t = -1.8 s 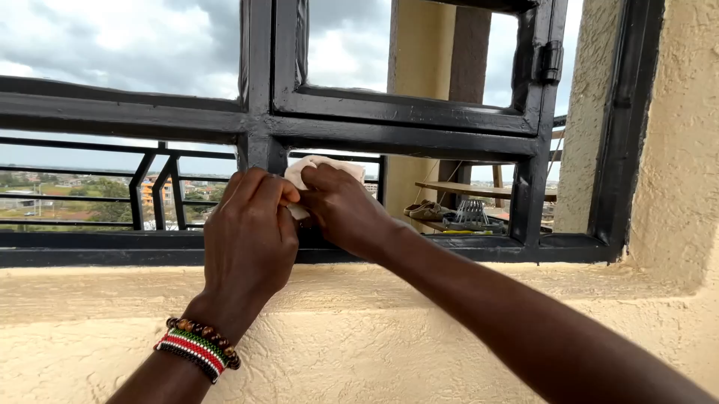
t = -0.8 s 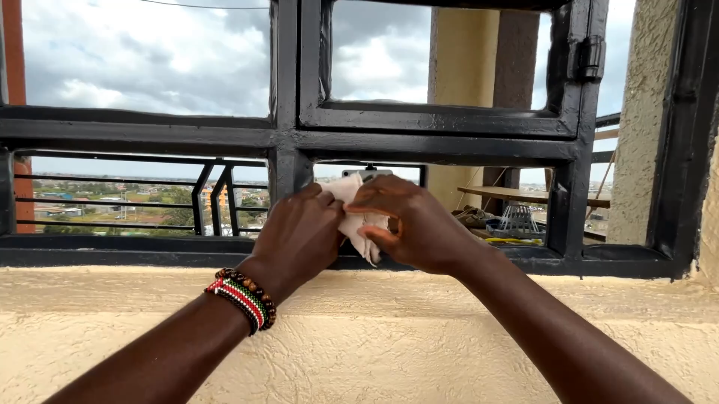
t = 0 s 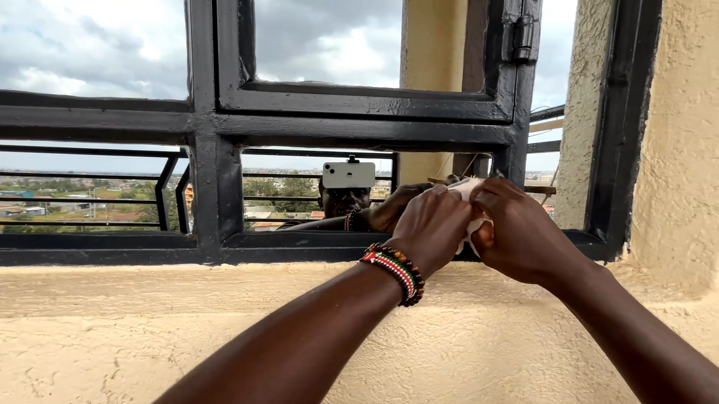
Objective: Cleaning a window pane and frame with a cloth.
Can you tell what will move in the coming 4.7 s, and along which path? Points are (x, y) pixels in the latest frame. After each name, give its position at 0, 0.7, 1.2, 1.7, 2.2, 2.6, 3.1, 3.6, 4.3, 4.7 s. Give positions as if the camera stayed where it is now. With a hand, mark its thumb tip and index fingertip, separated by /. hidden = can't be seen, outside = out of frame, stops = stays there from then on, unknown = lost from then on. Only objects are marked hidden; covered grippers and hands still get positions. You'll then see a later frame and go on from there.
white cleaning cloth: (471, 204) (347, 156) (473, 215) (534, 177) (525, 124) (533, 141) (541, 130) (556, 75) outside (555, 9)
left hand: (458, 226)/(451, 225) (329, 169)/(334, 183) (419, 215)/(418, 230) (492, 191)/(502, 185) (509, 136)/(517, 123) (516, 126)/(527, 112) (515, 122)/(519, 109) (526, 111)/(528, 97) (512, 61)/(525, 20) (512, 65)/(532, 28)
right hand: (485, 230)/(475, 215) (343, 197)/(340, 184) (481, 235)/(476, 208) (532, 196)/(538, 169) (519, 148)/(519, 119) (531, 161)/(518, 129) (535, 144)/(523, 118) (546, 93)/(541, 79) (528, 24)/outside (535, 27)/outside

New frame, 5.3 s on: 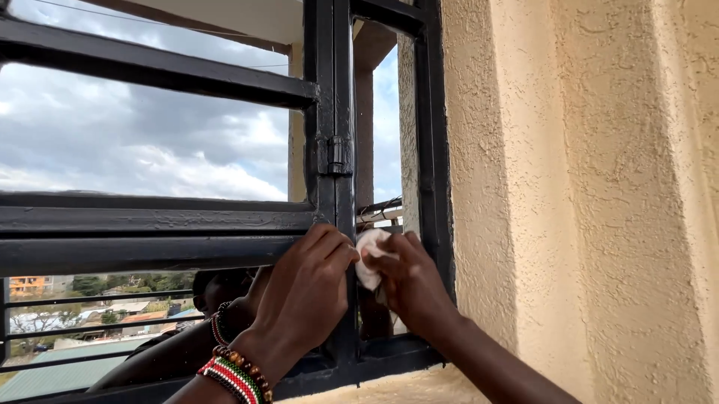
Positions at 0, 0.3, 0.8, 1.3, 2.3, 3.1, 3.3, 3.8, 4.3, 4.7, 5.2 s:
white cleaning cloth: (373, 257) (383, 248) (410, 273) (392, 310) (395, 275) (402, 312) (395, 312) (389, 298) (397, 304) (401, 303) (398, 311)
left hand: (341, 269)/(351, 262) (360, 306)/(363, 314) (365, 320)/(366, 327) (362, 318)/(364, 325) (370, 309)/(388, 318) (394, 299)/(386, 239) (392, 298)/(385, 260) (378, 269)/(359, 264) (389, 293)/(398, 280) (386, 288)/(389, 278) (393, 279)/(398, 280)
right hand: (385, 270)/(366, 253) (388, 264)/(379, 253) (409, 291)/(403, 285) (402, 321)/(393, 313) (395, 277)/(390, 270) (419, 276)/(403, 270) (405, 281)/(386, 278) (436, 267)/(431, 261) (384, 303)/(397, 261) (424, 283)/(402, 271) (412, 285)/(401, 299)

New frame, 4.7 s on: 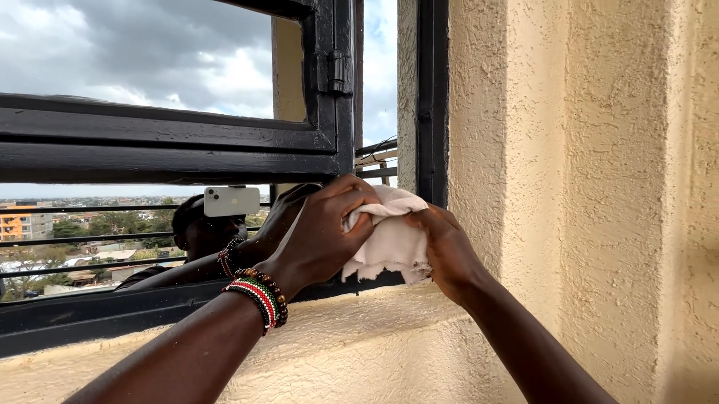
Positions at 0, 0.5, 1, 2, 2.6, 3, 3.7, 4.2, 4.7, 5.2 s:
white cleaning cloth: (388, 235) (385, 241) (397, 234) (378, 234) (373, 208) (371, 223) (366, 230) (395, 224) (356, 152) (363, 209)
left hand: (373, 219)/(376, 210) (381, 208)/(385, 212) (354, 228)/(355, 214) (350, 216)/(372, 190) (329, 202)/(340, 177) (350, 205)/(355, 205) (340, 211)/(344, 219) (340, 221)/(341, 225) (327, 202)/(343, 187) (316, 196)/(334, 166)
right hand: (411, 215)/(389, 207) (399, 216)/(388, 231) (444, 188)/(432, 211) (400, 226)/(394, 221) (377, 220)/(375, 203) (366, 236)/(356, 214) (382, 249)/(355, 246) (409, 246)/(390, 237) (352, 173)/(350, 157) (362, 210)/(358, 193)

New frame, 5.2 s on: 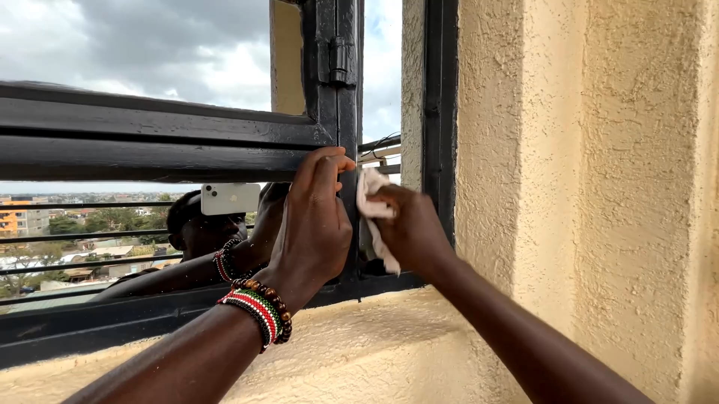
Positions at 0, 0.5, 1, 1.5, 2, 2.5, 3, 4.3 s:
white cleaning cloth: (375, 208) (383, 174) (398, 202) (406, 234) (414, 134) (409, 65) (375, 40) outside
left hand: (328, 195)/(347, 162) (338, 195)/(355, 175) (358, 209)/(371, 205) (378, 217)/(377, 233) (392, 221)/(403, 208) (402, 188)/(408, 177) (334, 155)/(349, 136) (277, 53)/outside
right hand: (374, 208)/(370, 191) (383, 177)/(380, 160) (396, 201)/(392, 185) (416, 254)/(401, 240) (411, 148)/(415, 134) (399, 97)/(399, 74) (350, 58)/(359, 46) outside

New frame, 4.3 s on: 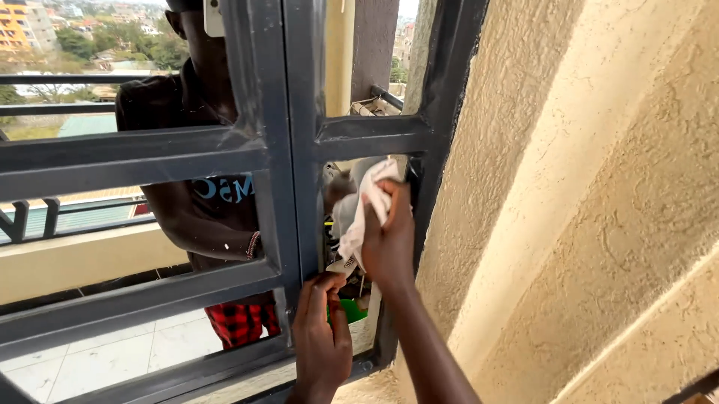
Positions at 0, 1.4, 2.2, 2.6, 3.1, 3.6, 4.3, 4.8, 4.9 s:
white cleaning cloth: (370, 206) (357, 203) (359, 262) (370, 229) (364, 229) (344, 313) (328, 295) (268, 255) (269, 263)
left hand: (334, 306)/(340, 278) (345, 251)/(357, 203) (352, 283)/(362, 243) (357, 257)/(374, 212) (347, 256)/(370, 214) (346, 327)/(344, 318) (326, 329)/(339, 292) (250, 332)/(232, 307) (233, 336)/(218, 309)
right hand: (367, 203)/(374, 193) (378, 274)/(382, 237) (393, 293)/(387, 272) (385, 286)/(376, 267) (387, 306)/(378, 288) (375, 312)/(366, 306) (329, 310)/(328, 292) (270, 273)/(270, 253) (243, 282)/(240, 263)

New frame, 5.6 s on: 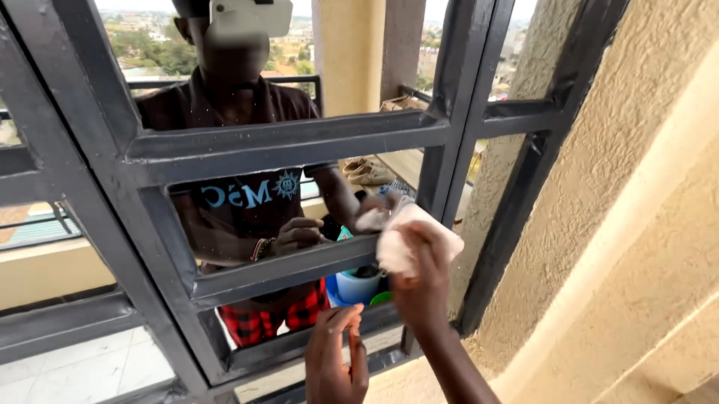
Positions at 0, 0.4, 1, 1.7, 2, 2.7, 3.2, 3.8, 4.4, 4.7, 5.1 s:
white cleaning cloth: (413, 239) (415, 238) (406, 247) (369, 247) (387, 228) (406, 224) (412, 214) (375, 202) (389, 192) (417, 189) (372, 194)
left hand: (352, 337)/(353, 305) (340, 325)/(340, 294) (335, 320)/(331, 291) (332, 316)/(335, 291) (387, 265)/(378, 234) (412, 261)/(398, 219) (392, 270)/(383, 237) (336, 270)/(318, 223) (337, 283)/(339, 255) (319, 289)/(323, 268) (313, 295)/(318, 270)
right hand: (403, 266)/(402, 229) (398, 276)/(393, 233) (386, 267)/(383, 237) (354, 268)/(354, 241) (368, 274)/(368, 243) (380, 262)/(396, 228) (383, 250)/(401, 211) (341, 243)/(357, 200) (385, 205)/(394, 175) (390, 204)/(401, 175) (378, 219)/(372, 184)

